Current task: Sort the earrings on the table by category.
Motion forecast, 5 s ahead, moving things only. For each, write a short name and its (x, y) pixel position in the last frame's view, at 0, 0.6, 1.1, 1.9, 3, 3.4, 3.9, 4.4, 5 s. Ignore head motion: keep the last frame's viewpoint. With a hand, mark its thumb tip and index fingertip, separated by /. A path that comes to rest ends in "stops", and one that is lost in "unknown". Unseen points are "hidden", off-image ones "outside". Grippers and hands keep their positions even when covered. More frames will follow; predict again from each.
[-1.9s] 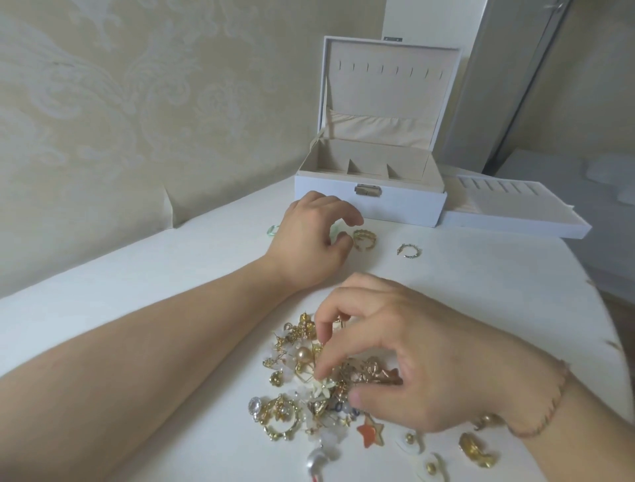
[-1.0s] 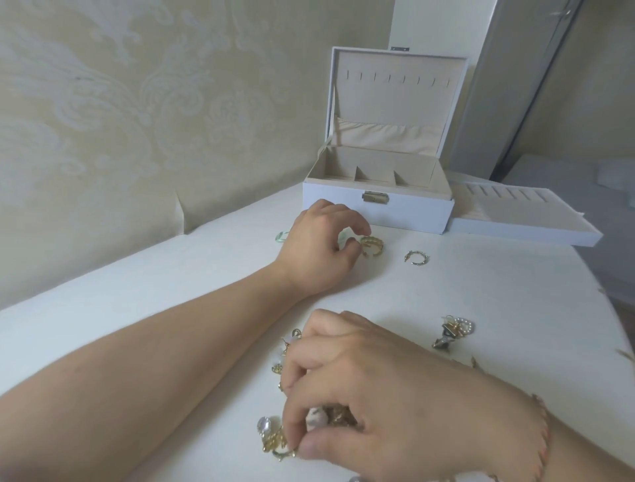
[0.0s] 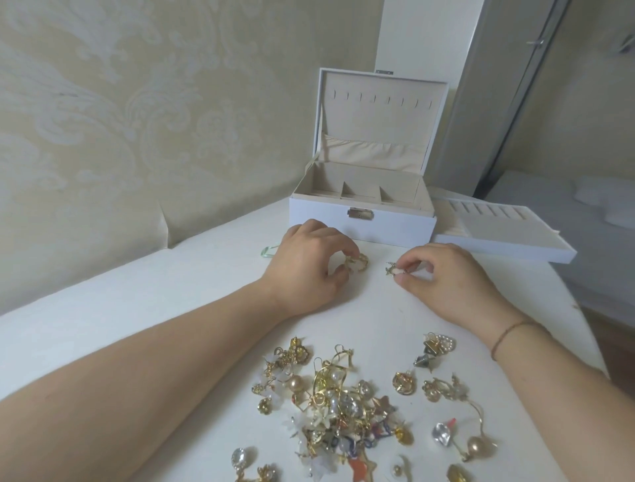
wavy gold wire earring: (341, 359) (338, 363) (345, 358) (394, 276) (370, 367) (457, 251) (446, 267) (443, 266) (440, 265)
wavy gold wire earring: (329, 373) (329, 373) (338, 353) (383, 276) (348, 267) (357, 267) (360, 272) (379, 264) (459, 265)
left hand: (341, 268)/(353, 255) (342, 262)/(356, 257) (342, 260)/(357, 253) (387, 293)/(381, 285) (373, 272)/(373, 262) (373, 271)/(369, 265) (378, 277)/(374, 269) (383, 273)/(383, 252) (375, 272)/(378, 266)
right hand: (394, 276)/(396, 271) (348, 379)/(337, 374) (348, 361)/(348, 359) (397, 270)/(407, 263) (372, 353)/(358, 347) (472, 258)/(468, 275) (468, 247)/(466, 265) (398, 267)/(391, 254) (460, 269)/(461, 257)

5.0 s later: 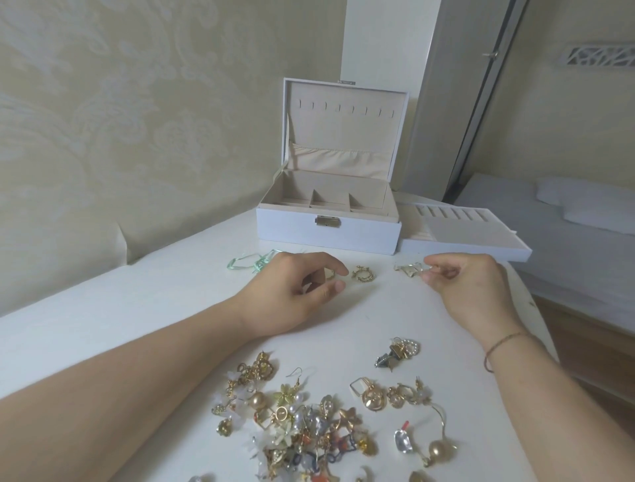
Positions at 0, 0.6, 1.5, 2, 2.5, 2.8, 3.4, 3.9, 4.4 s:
wavy gold wire earring: (424, 268) (412, 274) (416, 273) hidden hidden hidden hidden hidden hidden
pearl heart earring: (251, 372) (251, 372) (257, 370) (345, 283) (363, 290) (364, 289) (362, 284) stops
gold open-heart earring: (262, 368) (262, 368) (268, 365) (327, 300) (318, 291) (320, 294) hidden hidden hidden
left hand: (339, 280)/(344, 274) (339, 277)/(343, 274) (316, 239)/(322, 254) (347, 274)/(345, 293) (325, 279)/(338, 296) (323, 277)/(337, 300) (350, 309)/(362, 293) (340, 291)/(349, 298) (335, 291)/(340, 294)
right hand: (424, 272)/(425, 261) (401, 277)/(391, 269) (263, 366)/(262, 356) (346, 282)/(346, 276) (362, 288)/(352, 287) (367, 295)/(355, 290) (353, 298)/(356, 283) (361, 302)/(347, 270) (359, 293)/(346, 264)

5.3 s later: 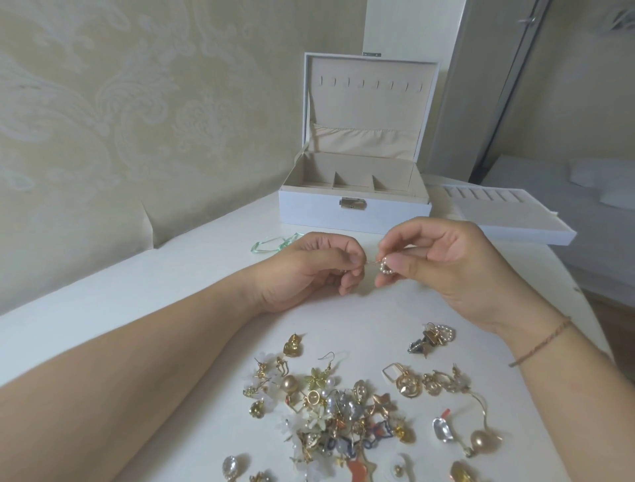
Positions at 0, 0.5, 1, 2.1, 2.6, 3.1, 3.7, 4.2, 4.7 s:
pearl heart earring: (386, 266) (380, 265) (383, 263) (379, 268) (376, 267) (373, 275) (371, 272) (378, 276) (379, 285)
left hand: (361, 268)/(358, 274) (380, 276)/(379, 272) (357, 260)/(370, 272) (367, 272)/(370, 279) (354, 255)/(360, 265) (354, 260)/(363, 268) (360, 266)/(364, 266) (354, 269)/(359, 265) (362, 271)/(365, 291)
right hand: (384, 262)/(382, 252) (384, 263)/(375, 247) (377, 274)/(375, 258) (366, 286)/(368, 260) (372, 289)/(365, 256) (369, 272)/(373, 271) (373, 268)/(375, 268) (376, 268)/(378, 271) (377, 275)/(375, 278)

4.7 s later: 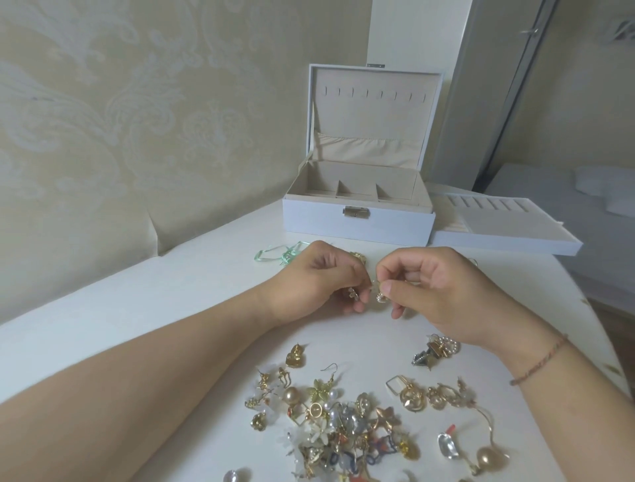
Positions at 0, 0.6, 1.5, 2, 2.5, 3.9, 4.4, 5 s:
pearl heart earring: (382, 296) (385, 286) (382, 285) (368, 286) (375, 285) (373, 290) (372, 295) (373, 283)
left hand: (365, 281)/(368, 301) (370, 285)/(381, 283) (375, 287)/(379, 279) (372, 265)/(371, 283) (372, 280)/(379, 277) (368, 269)/(366, 273) (365, 269)/(366, 274) (373, 258)/(376, 263)
right hand: (380, 286)/(378, 289) (382, 279)/(383, 284) (378, 280)/(382, 280) (377, 280)/(372, 273) (377, 274)/(374, 266) (379, 274)/(382, 287) (377, 277)/(378, 286) (379, 274)/(377, 290)

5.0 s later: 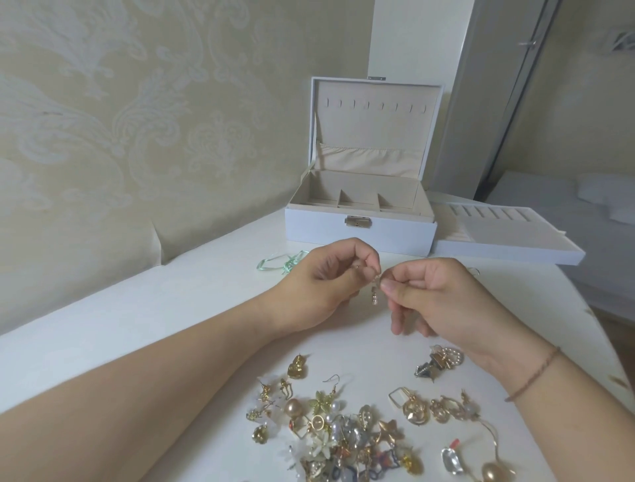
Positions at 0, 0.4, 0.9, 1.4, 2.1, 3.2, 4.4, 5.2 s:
pearl heart earring: (375, 293) (379, 298) (381, 285) (382, 285) (383, 276) (378, 289) (372, 284) (515, 272)
gold open-heart earring: hidden (360, 277) hidden hidden hidden (331, 352) stops
pearl heart earring: (451, 358) (451, 358) (451, 358) (451, 358) (451, 358) (451, 358) (374, 284) (515, 272)
left hand: (375, 267)/(378, 273) (383, 283)/(376, 283) (377, 276)/(375, 288) (367, 275)/(371, 281) (373, 283)/(358, 302) (373, 283)/(371, 288) (371, 284)/(365, 271) (372, 280)/(369, 282)
right hand: (381, 284)/(380, 299) (382, 285)/(380, 299) (386, 269)/(385, 282) (386, 273)/(388, 275) (390, 256)/(385, 268) (385, 267)/(389, 275) (377, 282)/(375, 278) (512, 275)/(506, 271)

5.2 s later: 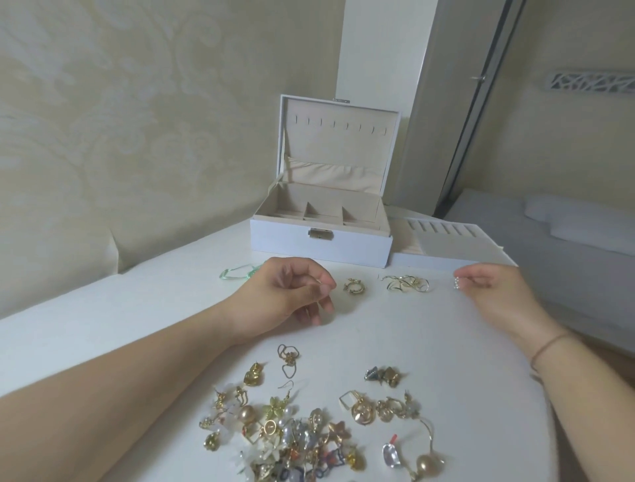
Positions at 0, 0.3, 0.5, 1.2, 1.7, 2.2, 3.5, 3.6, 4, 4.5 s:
gold open-heart earring: (289, 359) (289, 359) (289, 359) (289, 359) (289, 359) (289, 359) (301, 361) (313, 366) (321, 361) (327, 321)
dark silver and gold earrings: (383, 376) (383, 376) (383, 376) (383, 376) (379, 375) (373, 358) (247, 327) (247, 327) (247, 327) hidden
heap of mixed earrings: (290, 438) (290, 438) (290, 438) (290, 438) (290, 438) (290, 438) (290, 438) (300, 449) (301, 477) outside
left hand: (330, 289)/(328, 291) (333, 288)/(330, 290) (331, 286)/(330, 288) (326, 284)/(329, 290) (307, 255)/(320, 266) (275, 221)/(295, 264) (276, 379)/(285, 368) (288, 404)/(296, 393) (312, 407)/(316, 381) (331, 330)/(329, 327)
right hand: (457, 285)/(451, 281) (459, 286)/(449, 269) (460, 282)/(454, 269) (383, 388)/(371, 363) (382, 367)/(357, 362) (379, 361)/(366, 366) (305, 367)/(292, 361) (318, 371)/(312, 367) (328, 362)/(325, 356) (328, 318)/(325, 319)

